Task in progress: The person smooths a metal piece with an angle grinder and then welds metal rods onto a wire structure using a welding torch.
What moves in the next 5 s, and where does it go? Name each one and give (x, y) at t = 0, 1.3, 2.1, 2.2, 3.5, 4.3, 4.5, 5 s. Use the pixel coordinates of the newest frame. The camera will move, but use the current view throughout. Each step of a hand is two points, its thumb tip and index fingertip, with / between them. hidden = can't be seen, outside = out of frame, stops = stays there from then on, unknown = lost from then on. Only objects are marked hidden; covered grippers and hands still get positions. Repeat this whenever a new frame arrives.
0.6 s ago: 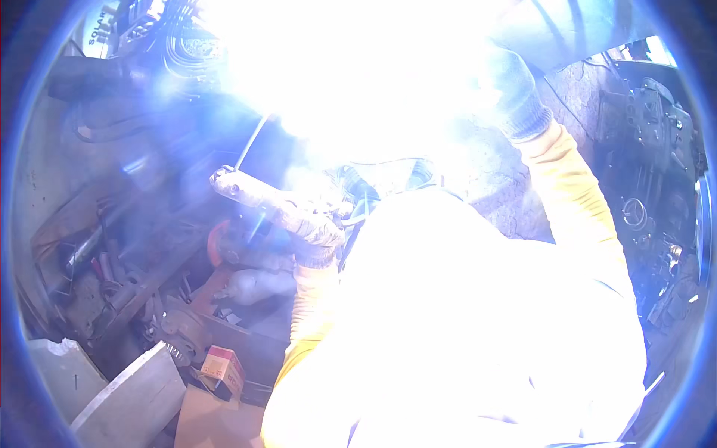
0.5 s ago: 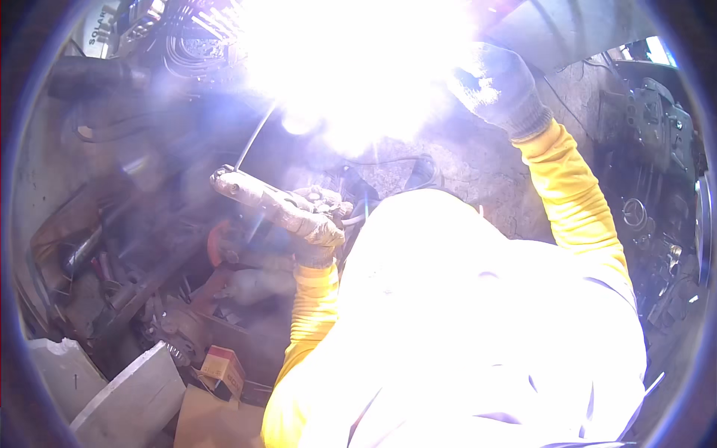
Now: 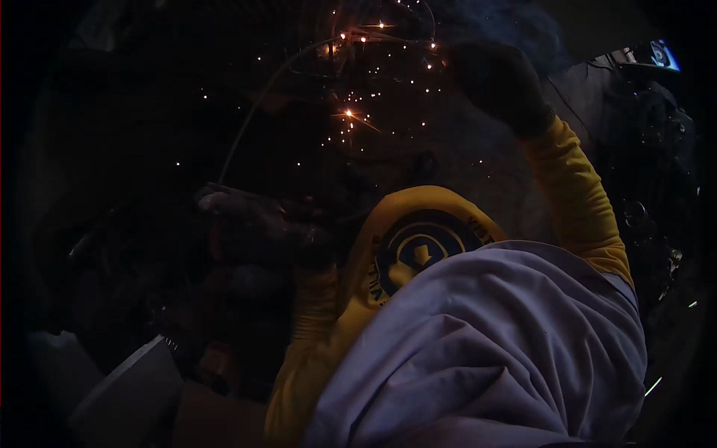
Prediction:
welding electrode holder with electrode: (255, 213) (268, 195) (262, 201) (266, 196) (272, 188) (261, 197) (266, 193) (268, 191)
thin metal rod: (412, 43) hidden hidden (410, 39) (409, 46) (397, 46) stops
left hand: (287, 217)/(306, 200) (305, 204)/(308, 189) (284, 209)/(305, 186) (284, 209)/(305, 186) (287, 200)/(304, 194) (286, 220)/(305, 194) (294, 199)/(298, 189) (291, 199)/(304, 186)
right hand: (451, 68)/(448, 56) (456, 70)/(452, 59) (452, 64)/(443, 49) (453, 64)/(443, 50) (442, 64)/(438, 53) (440, 69)/(431, 52) (438, 70)/(429, 52) (431, 71)/(427, 56)

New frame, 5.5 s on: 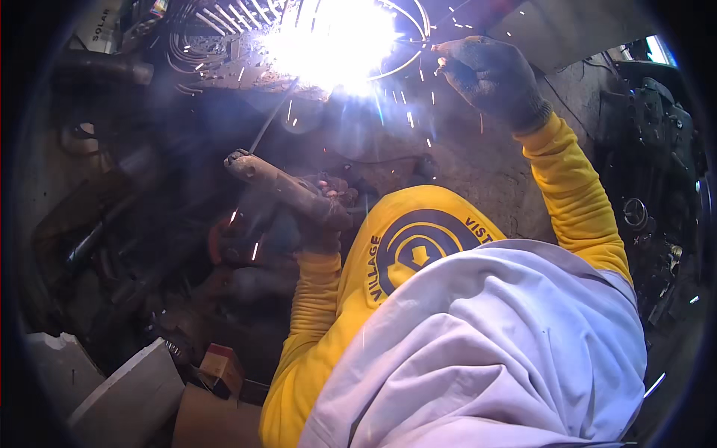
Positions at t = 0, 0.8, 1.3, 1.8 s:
left hand: (304, 204)/(314, 186) (272, 200)/(288, 185) (297, 193)/(314, 183) (287, 183)/(309, 182)

